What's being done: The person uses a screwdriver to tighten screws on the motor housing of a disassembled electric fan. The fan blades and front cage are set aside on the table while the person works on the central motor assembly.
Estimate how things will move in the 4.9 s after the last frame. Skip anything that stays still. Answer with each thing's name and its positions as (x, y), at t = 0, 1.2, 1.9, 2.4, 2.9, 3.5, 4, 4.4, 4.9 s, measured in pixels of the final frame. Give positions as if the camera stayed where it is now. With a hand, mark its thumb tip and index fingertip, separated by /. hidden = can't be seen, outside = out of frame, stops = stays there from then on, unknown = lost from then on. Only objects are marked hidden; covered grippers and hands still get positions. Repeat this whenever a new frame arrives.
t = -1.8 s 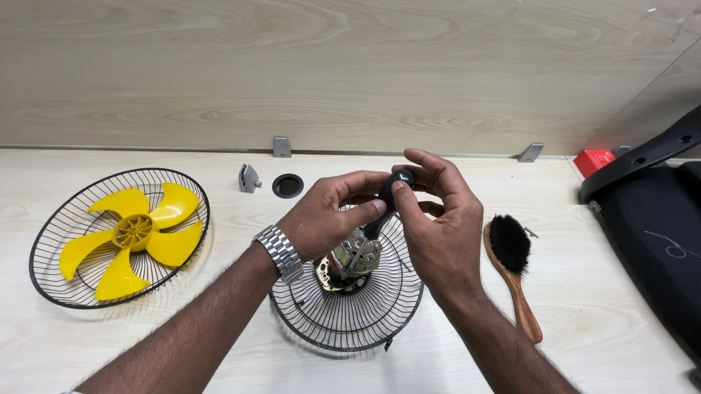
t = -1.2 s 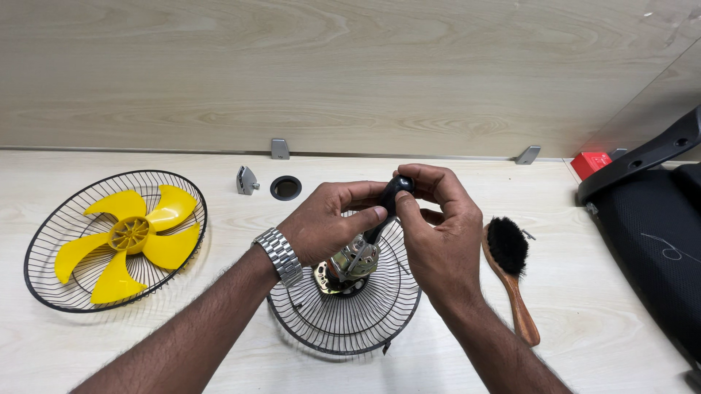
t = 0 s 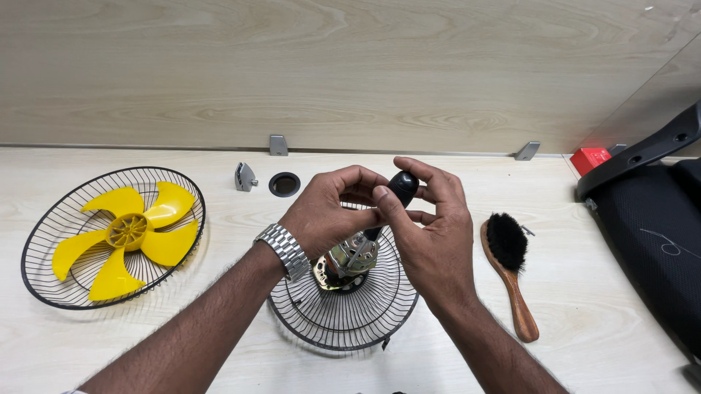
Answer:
left hand: (389, 214)/(390, 191) (336, 277)/(342, 283) stops
right hand: (388, 195)/(395, 168) (388, 193)/(399, 162) (394, 187)/(400, 158) (392, 190)/(397, 165) (386, 192)/(394, 169) (395, 181)/(395, 159) stops

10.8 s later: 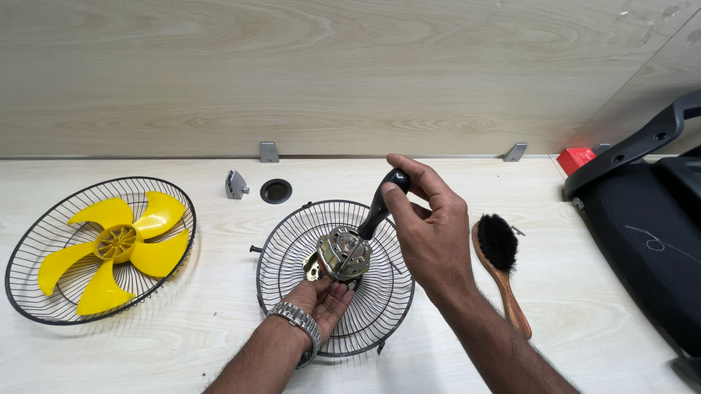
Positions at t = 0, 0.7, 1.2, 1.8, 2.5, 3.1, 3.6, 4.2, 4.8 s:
black-handled screwdriver: (373, 218) (375, 215) (375, 215) (378, 216) (377, 218) (379, 217) (379, 217) (379, 219) (404, 210)
left hand: (325, 281)/(334, 282) (317, 270)/(331, 279) (327, 270)/(333, 279) (327, 269)/(333, 277) (327, 269)/(333, 277) (327, 269)/(333, 279) (327, 270)/(333, 279) (327, 269)/(332, 280) (320, 277)/(331, 279)
right hand: (388, 191)/(391, 164) (391, 192)/(402, 159) (384, 193)/(396, 163) (400, 187)/(408, 161) (395, 194)/(403, 166) (399, 190)/(405, 158) (389, 191)/(402, 160) (398, 192)/(406, 164) (424, 187)/(443, 166)

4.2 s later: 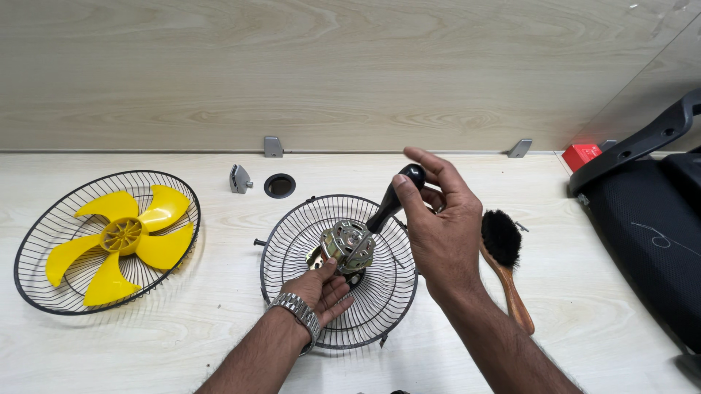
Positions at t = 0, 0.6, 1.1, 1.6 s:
black-handled screwdriver: (383, 213) (409, 204) (379, 234) (350, 262)
left hand: (331, 263)/(336, 274) (323, 271)/(335, 273) (330, 275)/(337, 275) (328, 278)/(337, 277)
right hand: (403, 186)/(412, 158) (429, 181)/(449, 160) (368, 236)/(368, 238) (352, 272)/(355, 273)

